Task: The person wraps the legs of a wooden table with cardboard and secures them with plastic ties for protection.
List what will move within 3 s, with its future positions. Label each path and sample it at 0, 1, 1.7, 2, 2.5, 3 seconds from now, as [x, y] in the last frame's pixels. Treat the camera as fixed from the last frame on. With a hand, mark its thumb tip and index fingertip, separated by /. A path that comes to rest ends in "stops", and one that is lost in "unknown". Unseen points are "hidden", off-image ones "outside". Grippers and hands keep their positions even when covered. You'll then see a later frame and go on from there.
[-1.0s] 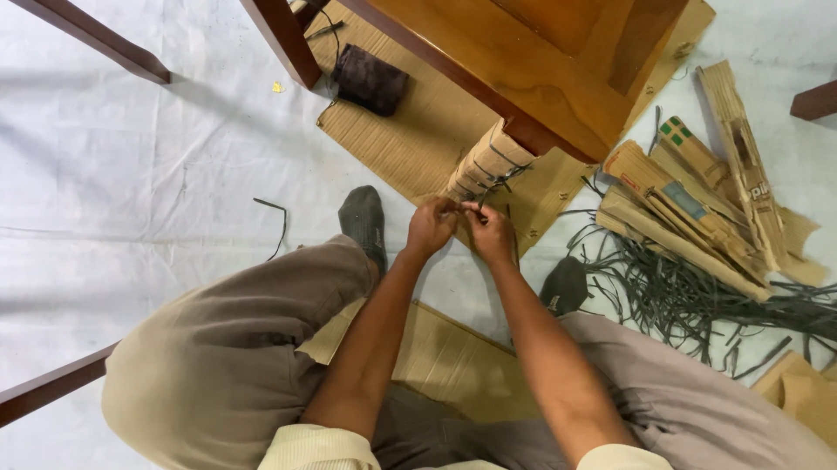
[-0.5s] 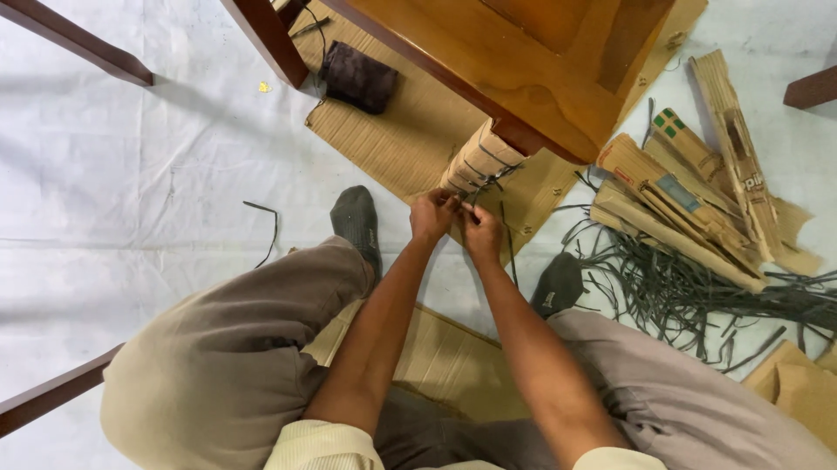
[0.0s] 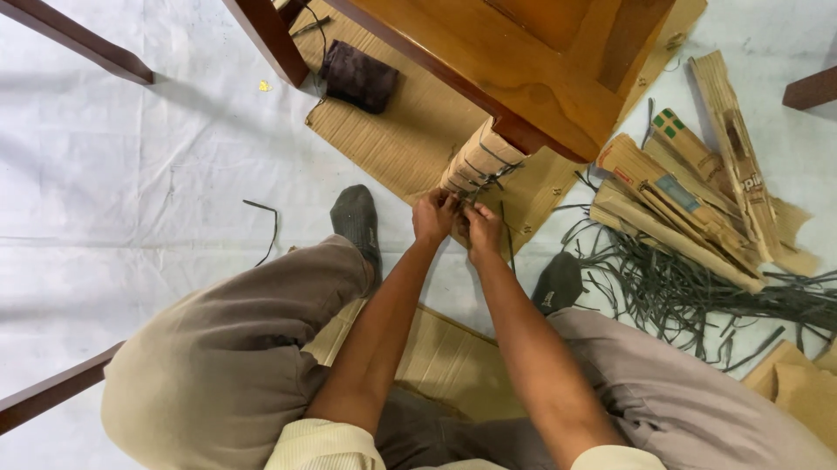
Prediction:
left hand: [456, 194]/[449, 197] [449, 205]/[445, 197] [448, 202]/[444, 198] [442, 199]/[442, 195] [438, 196]/[440, 192] [417, 161]/[417, 155]
right hand: [464, 203]/[463, 205] [461, 209]/[459, 204] [465, 207]/[466, 205] [476, 203]/[480, 203] [481, 211]/[486, 213] [503, 201]/[508, 202]

